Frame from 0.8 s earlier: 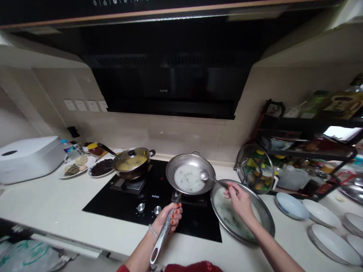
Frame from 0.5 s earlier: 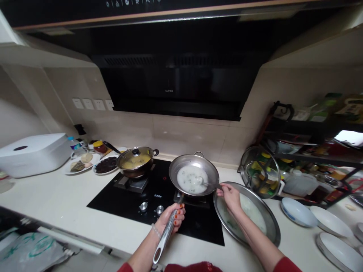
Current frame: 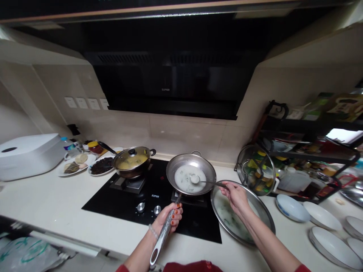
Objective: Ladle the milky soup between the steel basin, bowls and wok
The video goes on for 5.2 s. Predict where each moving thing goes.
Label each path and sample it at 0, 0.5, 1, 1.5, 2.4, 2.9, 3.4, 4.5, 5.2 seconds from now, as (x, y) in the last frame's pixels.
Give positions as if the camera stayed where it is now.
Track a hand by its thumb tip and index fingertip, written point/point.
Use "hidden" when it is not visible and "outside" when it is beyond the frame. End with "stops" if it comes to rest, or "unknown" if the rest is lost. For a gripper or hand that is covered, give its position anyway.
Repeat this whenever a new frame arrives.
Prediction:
steel ladle with black handle: (208, 182) (210, 183) (216, 183) (255, 208) (267, 222) (250, 197) (219, 187) (240, 196) (249, 198)
left hand: (179, 205)/(178, 206) (179, 204)/(178, 206) (179, 204)/(178, 207) (179, 204)/(179, 207) (185, 215)/(182, 214) (185, 221)/(181, 218) (186, 222)/(181, 219) (187, 225)/(181, 221) (186, 226)/(181, 222)
right hand: (223, 182)/(223, 182) (225, 184)/(226, 184) (236, 187)/(236, 186) (286, 220)/(282, 218) (286, 243)/(279, 235) (269, 221)/(260, 211) (230, 195)/(225, 192) (265, 205)/(263, 203) (266, 220)/(256, 211)

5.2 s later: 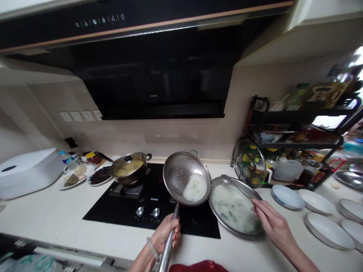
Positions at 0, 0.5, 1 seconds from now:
steel ladle with black handle: (239, 190) (187, 171) (190, 179)
right hand: (255, 209)/(247, 202) (197, 181)/(187, 178) (206, 193)/(192, 189)

